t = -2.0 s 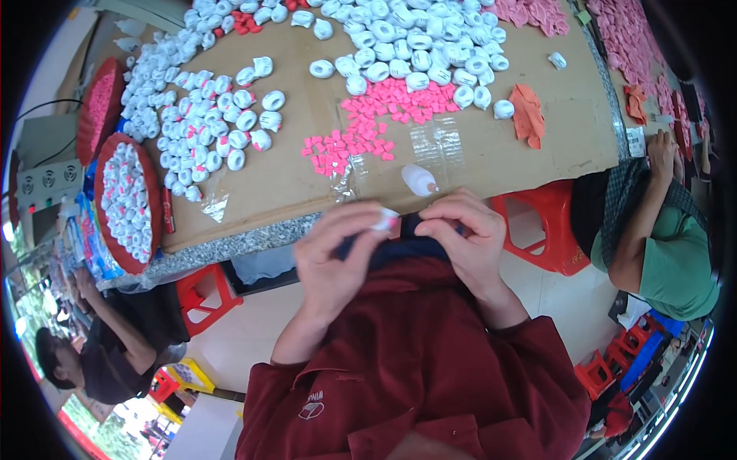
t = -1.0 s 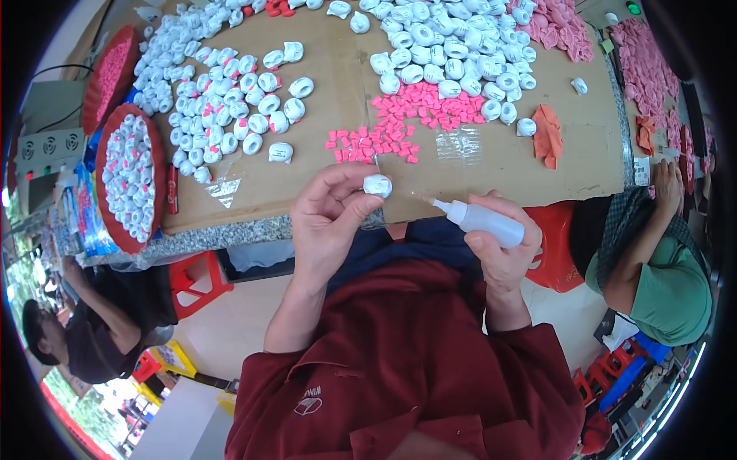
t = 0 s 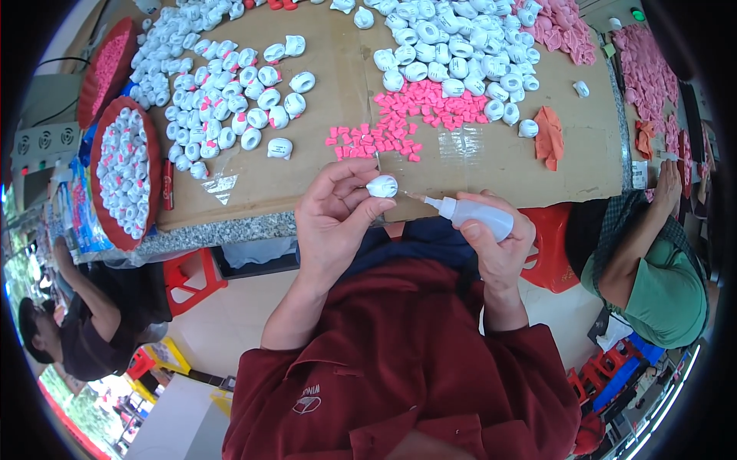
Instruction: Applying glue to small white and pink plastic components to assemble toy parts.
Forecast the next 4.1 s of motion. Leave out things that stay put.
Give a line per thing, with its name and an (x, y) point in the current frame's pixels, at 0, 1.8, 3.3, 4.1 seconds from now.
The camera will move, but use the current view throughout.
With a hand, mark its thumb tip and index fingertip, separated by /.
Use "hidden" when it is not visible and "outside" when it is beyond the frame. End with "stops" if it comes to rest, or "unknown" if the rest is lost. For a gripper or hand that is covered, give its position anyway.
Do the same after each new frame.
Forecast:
translucent glue bottle: (477, 217) (440, 163) stops
white plastic toy part: (382, 186) (421, 208) (427, 208) (423, 219)
small pink plastic piece: hidden (466, 188) (445, 199) (432, 217)
left hand: (386, 202)/(371, 165) (419, 222)/(415, 193) (425, 224)/(424, 195) (417, 228)/(423, 208)
right hand: (464, 224)/(465, 195) (481, 190)/(481, 178) (463, 211)/(459, 198) (441, 219)/(440, 214)

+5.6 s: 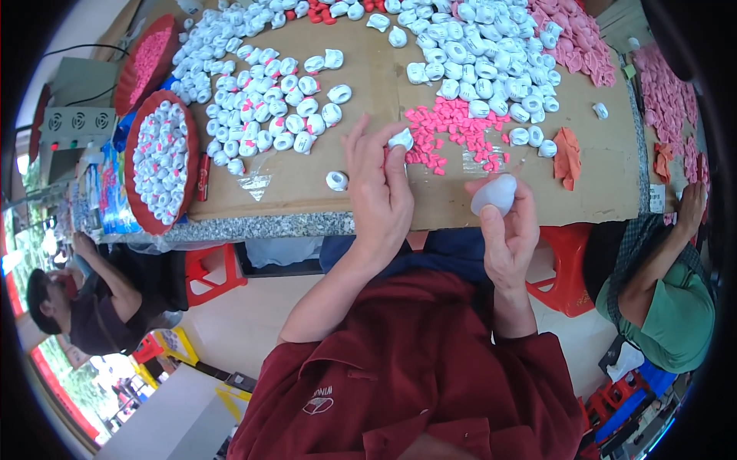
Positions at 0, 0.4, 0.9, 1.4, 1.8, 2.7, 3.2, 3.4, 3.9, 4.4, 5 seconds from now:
translucent glue bottle: (494, 195) (534, 199) (528, 200) (503, 218) (503, 221) (520, 179) stops
white plastic toy part: (401, 140) (485, 137) (449, 135) (421, 178) (423, 178) (430, 203) (436, 209) (442, 213) (448, 220) (449, 224) hidden
white plastic toy part: (417, 72) (417, 72) (417, 72) (417, 72) (417, 72) (417, 72) (417, 72) (417, 72) (417, 72) (417, 72) (396, 83)
small pink plastic piece: hidden hidden hidden hidden hidden hidden (464, 205) (453, 224) (454, 226) (457, 224) hidden
pile of small pink pieces: (449, 129) (486, 132) (476, 145) stops
left hand: (397, 150)/(400, 129) (479, 143)/(483, 124) (438, 140)/(445, 121) (412, 185)/(420, 160) (412, 185)/(420, 160) (422, 212)/(424, 186) (428, 219)/(432, 194) (431, 221)/(439, 197) (437, 225)/(446, 204) (441, 229)/(455, 209) (391, 99)/(385, 75)
right hand: (486, 206)/(493, 176) (527, 210)/(535, 180) (517, 212)/(526, 179) (486, 232)/(493, 204) (486, 231)/(491, 209) (515, 194)/(536, 177) (477, 212)/(478, 206) (468, 229)/(469, 224) (466, 226)/(470, 216) (461, 223)/(465, 219) (510, 204)/(531, 197)

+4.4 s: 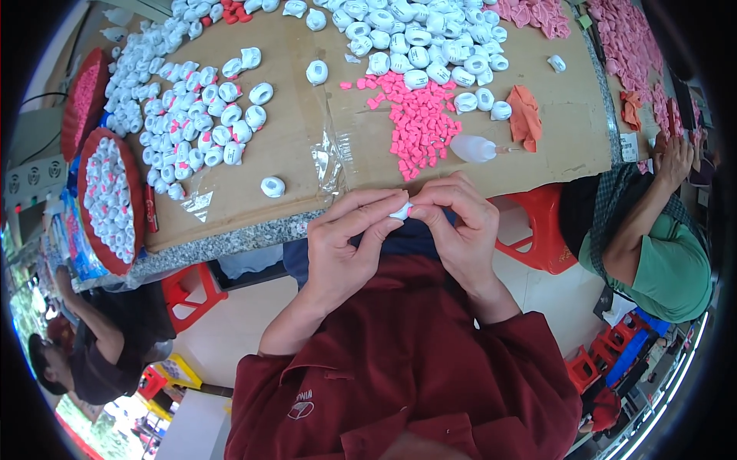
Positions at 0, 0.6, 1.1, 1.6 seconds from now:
translucent glue bottle: (473, 148) (473, 148) (462, 198) (452, 210)
white plastic toy part: (317, 72) (314, 73) (352, 173) (359, 181)
left hand: (394, 219)/(404, 195) (316, 88)/(306, 64) (359, 189)/(350, 152) (366, 199)/(358, 163)
right hand: (414, 208)/(418, 203) (468, 177)/(490, 166) (445, 211)/(466, 171) (431, 226)/(443, 192)

